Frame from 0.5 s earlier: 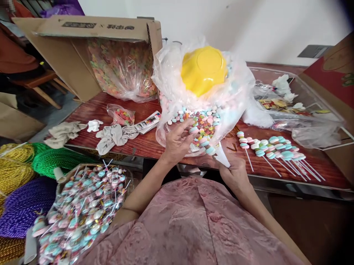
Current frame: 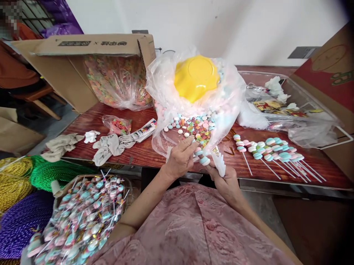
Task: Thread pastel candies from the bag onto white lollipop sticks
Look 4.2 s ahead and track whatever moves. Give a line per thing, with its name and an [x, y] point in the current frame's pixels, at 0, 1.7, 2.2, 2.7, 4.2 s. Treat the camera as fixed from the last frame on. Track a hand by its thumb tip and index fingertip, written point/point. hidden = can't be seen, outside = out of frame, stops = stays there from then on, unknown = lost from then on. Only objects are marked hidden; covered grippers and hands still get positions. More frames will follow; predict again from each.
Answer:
bundle of white lollipop sticks: [219, 163] [246, 149] [241, 150] [235, 151] [232, 144]
single white lollipop stick: hidden [240, 144] [232, 144] [224, 145] [223, 144]
left hand: [191, 151]/[199, 144] [166, 133]/[169, 131] [166, 129]/[168, 131] [166, 136]/[168, 137] [177, 138]/[176, 134]
right hand: [207, 168]/[202, 171] [228, 151]/[225, 149] unknown

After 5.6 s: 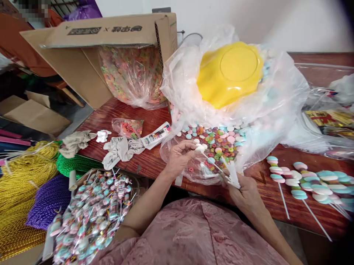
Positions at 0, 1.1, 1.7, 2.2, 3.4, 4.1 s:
bundle of white lollipop sticks: [233, 175] [227, 179] [225, 181] [228, 181] [230, 187] [225, 183]
white macaron candy: [201, 148] [205, 150] [209, 148] [212, 154] [204, 159] [205, 160]
left hand: [203, 152]/[198, 150] [207, 155]/[207, 152] [206, 154]/[209, 151] [210, 157]/[209, 156] [207, 162]/[205, 156] [211, 166]/[204, 155]
right hand: [227, 180]/[217, 175] [228, 186]/[215, 180] [222, 184]/[210, 179] [229, 186]/[214, 175] [232, 189]/[219, 178] [228, 189]/[216, 182]

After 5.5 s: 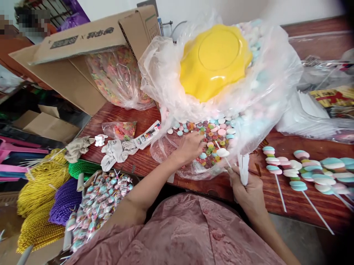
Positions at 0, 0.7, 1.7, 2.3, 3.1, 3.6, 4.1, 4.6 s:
bundle of white lollipop sticks: [243, 169] [233, 169] [232, 177] [226, 177] [229, 179] [227, 177] [230, 179] [232, 179]
single white lollipop stick: [227, 161] [224, 162] [221, 167] [214, 168] [213, 173] [212, 173] [207, 168] [212, 164]
white macaron candy: [222, 152] [218, 156] [216, 161] [208, 162] [204, 166] [205, 166] [215, 174] [221, 172]
red gummy ring: hidden hidden hidden [195, 146] [195, 159] [196, 161] [209, 172] [216, 169]
left hand: [203, 144]/[206, 146] [192, 148]/[194, 148] [190, 149]/[192, 144] [195, 146]/[195, 146] [195, 158]/[195, 155] [198, 161]/[193, 158] [215, 177]/[211, 172] [180, 144]/[181, 147]
right hand: [231, 172]/[226, 171] [236, 178]/[224, 168] [235, 186]/[222, 178] [226, 184]/[215, 182] [219, 184]/[214, 187] [215, 181]/[213, 188] [215, 181]/[215, 189] [223, 182]/[223, 192]

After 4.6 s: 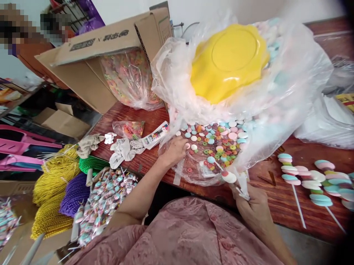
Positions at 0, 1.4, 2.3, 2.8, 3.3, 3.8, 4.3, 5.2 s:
bundle of white lollipop sticks: [243, 186] [227, 182] [235, 182] [270, 177] [255, 183] [243, 182] [234, 187] [238, 185]
single white lollipop stick: [221, 169] [215, 167] [222, 175] [247, 168] [239, 173] [231, 173] [223, 175] [224, 176]
white macaron candy: [231, 177] hidden [222, 176] [249, 170] [241, 175] [232, 175] [230, 176] [226, 178]
red gummy ring: [225, 174] hidden [217, 170] [245, 164] [236, 169] [228, 170] [222, 174] [221, 173]
pink and white macaron candy: hidden [205, 153] [212, 157] [242, 157] [231, 162] [223, 163] [217, 168] [216, 166]
green gummy ring: hidden hidden hidden hidden hidden [208, 150] [211, 160] [212, 161]
left hand: [187, 145]/[188, 149] [209, 158]/[204, 149] [212, 166]/[221, 164] [202, 145]/[206, 140] [201, 143]/[202, 147] [210, 152]/[206, 150] [211, 165]/[208, 158] [213, 163]/[217, 163]
right hand: [233, 188]/[233, 199] [235, 192]/[223, 184] [225, 185]/[224, 194] [245, 179]/[242, 180] [244, 186]/[241, 194] [242, 189]/[233, 190] [238, 194]/[221, 181] [233, 191]/[225, 195]

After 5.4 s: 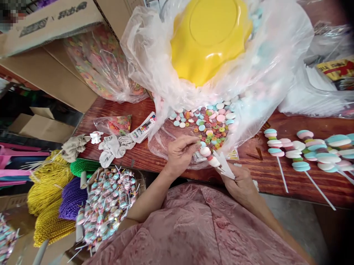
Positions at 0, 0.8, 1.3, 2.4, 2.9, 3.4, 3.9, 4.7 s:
bundle of white lollipop sticks: [224, 166] [226, 160] [232, 164] [222, 172] [220, 169] [232, 160] [245, 176] [328, 178]
single white lollipop stick: [212, 160] [214, 156] [220, 157] [206, 156] [209, 158] [215, 158] [234, 166] [310, 167]
white macaron candy: [214, 161] [215, 157] [221, 158] hidden hidden [215, 158] [234, 166] [305, 163]
red gummy ring: [210, 157] [212, 154] [217, 155] [211, 160] [209, 158] [211, 154] [230, 161] hidden
pink and white macaron candy: [205, 152] [208, 150] [213, 151] [206, 156] [204, 154] [206, 150] [228, 155] [297, 151]
green gummy ring: [199, 144] [203, 146] [209, 147] [201, 152] [201, 150] [202, 145] hidden hidden
pale cream macaron candy: hidden hidden hidden [192, 147] [196, 144] [198, 141] hidden hidden
left hand: [202, 146]/[203, 142] [200, 144]/[195, 133] [185, 129]/[185, 131] [199, 152]/[196, 143] [196, 150]/[201, 147] [197, 149]/[202, 138] [219, 155]/[236, 144] [265, 173]/[269, 170]
right hand: [219, 171]/[215, 177] [219, 165]/[221, 176] [227, 168]/[223, 175] [227, 176]/[210, 165] [224, 173]/[210, 169] [217, 165]/[221, 178] [241, 176]/[231, 182] [315, 182]/[304, 175]

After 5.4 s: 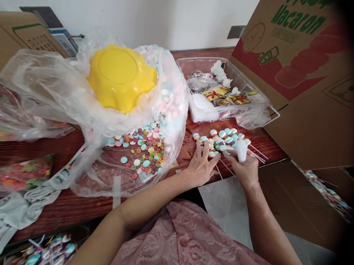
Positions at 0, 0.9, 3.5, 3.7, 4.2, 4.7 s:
bundle of white lollipop sticks: [241, 150] [247, 168] [198, 155] [200, 154] [204, 152] [201, 158]
left hand: [216, 172]/[219, 154] [216, 151]/[214, 133] [119, 162]/[124, 152] [127, 157]/[132, 157] [141, 151]/[146, 150] [144, 149]/[146, 149]
right hand: [225, 153]/[225, 151] [230, 167]/[232, 165] [183, 159]/[184, 152] unknown

